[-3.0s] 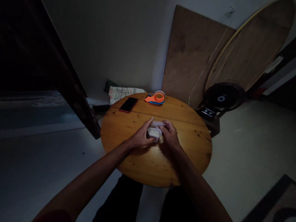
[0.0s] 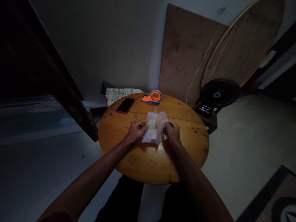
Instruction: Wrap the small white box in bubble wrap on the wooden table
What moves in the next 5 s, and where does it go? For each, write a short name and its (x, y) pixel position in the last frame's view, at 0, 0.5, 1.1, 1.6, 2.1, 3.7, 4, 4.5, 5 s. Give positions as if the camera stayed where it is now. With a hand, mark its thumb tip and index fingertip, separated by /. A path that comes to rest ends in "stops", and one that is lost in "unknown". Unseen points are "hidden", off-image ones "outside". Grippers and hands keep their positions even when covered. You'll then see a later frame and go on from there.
small white box: (151, 137) (151, 136) (150, 135) (150, 135) (150, 135) (150, 135) (157, 134) (181, 143) (181, 143)
bubble wrap sheet: (154, 128) (155, 129) (154, 127) (153, 128) (153, 131) (150, 140) (147, 139) (149, 140) (143, 139)
left hand: (148, 126)/(148, 122) (148, 125)/(147, 123) (141, 124)/(142, 121) (143, 130)/(150, 122) (144, 150)/(147, 151) (150, 162)/(146, 134) (151, 163)/(148, 135) (151, 164)/(148, 141) (150, 165)/(149, 142)
right hand: (166, 123)/(165, 125) (167, 123)/(166, 123) (168, 123)/(166, 122) (168, 124)/(167, 121) (168, 124)/(167, 121) (154, 139)/(155, 129) (156, 138)/(159, 129) (187, 154)/(193, 145) (188, 221)/(187, 218)

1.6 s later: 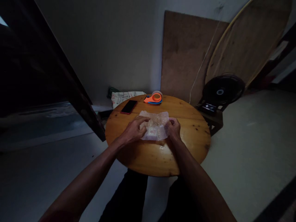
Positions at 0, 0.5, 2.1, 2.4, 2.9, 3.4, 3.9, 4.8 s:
small white box: (151, 132) (151, 132) (151, 132) (157, 131) (180, 138) stops
bubble wrap sheet: (154, 126) (153, 128) (151, 137) (148, 136) (150, 137) (145, 136) (144, 137) (142, 138)
left hand: (143, 127)/(150, 120) (145, 145)/(147, 146) (152, 157)/(148, 132) (152, 158)/(149, 133) (152, 158)/(150, 138) (152, 159)/(150, 139) (151, 159)/(149, 139) (151, 161)/(148, 140)
right hand: (168, 122)/(167, 120) (168, 122)/(167, 120) (155, 136)/(156, 127) (157, 135)/(160, 127) (187, 149)/(193, 141) (190, 214)/(189, 212) (212, 201)/(217, 208) (197, 191)/(195, 181)

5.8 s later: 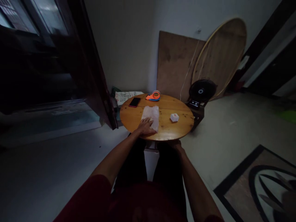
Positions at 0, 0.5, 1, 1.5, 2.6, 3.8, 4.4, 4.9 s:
small white box: (174, 118) (174, 118) (174, 118) (174, 118) (174, 118) (157, 110) (159, 115) (158, 117)
bubble wrap sheet: (150, 118) (151, 119) (152, 118) (156, 120) (156, 120) hidden (158, 119) (158, 119)
right hand: (168, 139)/(170, 134) (172, 150)/(170, 147) (145, 120)/(145, 120) (160, 121)/(160, 116) (162, 119)/(162, 115) (157, 111)/(156, 108) (161, 118)/(159, 114) (161, 120)/(159, 117)

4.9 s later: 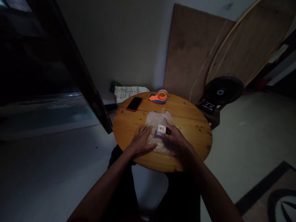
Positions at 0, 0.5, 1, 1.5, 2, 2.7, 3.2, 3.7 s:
small white box: (161, 131) (161, 130) (161, 130) (161, 130) (161, 130) (163, 131) (162, 137) (162, 137)
bubble wrap sheet: (160, 134) (159, 133) (160, 132) (158, 127) (158, 127) (160, 125) (162, 129) (162, 130)
left hand: (156, 145)/(153, 127) (154, 143)/(153, 126) (154, 151)/(155, 138) (155, 140)/(156, 141) (157, 138)/(155, 139) (158, 128)/(156, 127) (159, 133)/(157, 132) (159, 133)/(158, 130)
right hand: (164, 136)/(162, 130) (169, 141)/(168, 133) (169, 144)/(166, 144) (164, 132)/(162, 126) (166, 134)/(163, 128) (170, 131)/(171, 132) (172, 136)/(173, 139) (174, 135)/(169, 133)

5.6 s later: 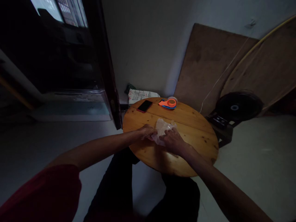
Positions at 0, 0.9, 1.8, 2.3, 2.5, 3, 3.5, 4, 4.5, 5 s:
bubble wrap sheet: (163, 131) (167, 133) (171, 133) (170, 137) (171, 137) (172, 137) (169, 134) stops
left hand: (157, 134)/(156, 134) (165, 134)/(164, 134) (166, 142)/(170, 143) (166, 143)/(168, 145) (166, 143)/(167, 145) (166, 143)/(166, 146) (168, 143)/(168, 146) (164, 141)/(167, 137) (164, 137)/(164, 138) (164, 139)/(165, 141)
right hand: (164, 143)/(161, 141) (166, 140)/(164, 132) (171, 139)/(169, 129) (168, 126)/(168, 120) (171, 123)/(172, 118) (178, 144)/(180, 140) (171, 135)/(173, 130) (169, 138)/(169, 130) (165, 142)/(167, 129) (173, 138)/(169, 135)

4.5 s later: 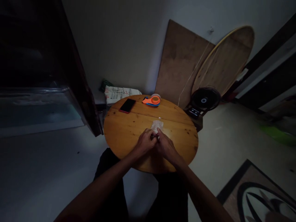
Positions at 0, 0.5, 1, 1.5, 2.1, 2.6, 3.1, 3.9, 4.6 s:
bubble wrap sheet: (157, 129) (158, 132) (158, 132) (157, 131) (157, 130) (158, 132) (156, 135) (155, 141) (154, 143)
left hand: (155, 137)/(155, 138) (155, 139)/(156, 140) (156, 140)/(159, 140) (156, 140)/(159, 140) (156, 140)/(158, 140) (154, 140)/(157, 136) (155, 139)/(150, 125) (153, 141)/(154, 137) (152, 145)/(156, 139)
right hand: (156, 142)/(156, 128) (163, 136)/(159, 133) (163, 134)/(161, 132) (158, 129)/(160, 131) (158, 127)/(159, 128) (159, 130)/(159, 129) (160, 135)/(158, 135) (162, 144)/(154, 139) (160, 147)/(154, 140)

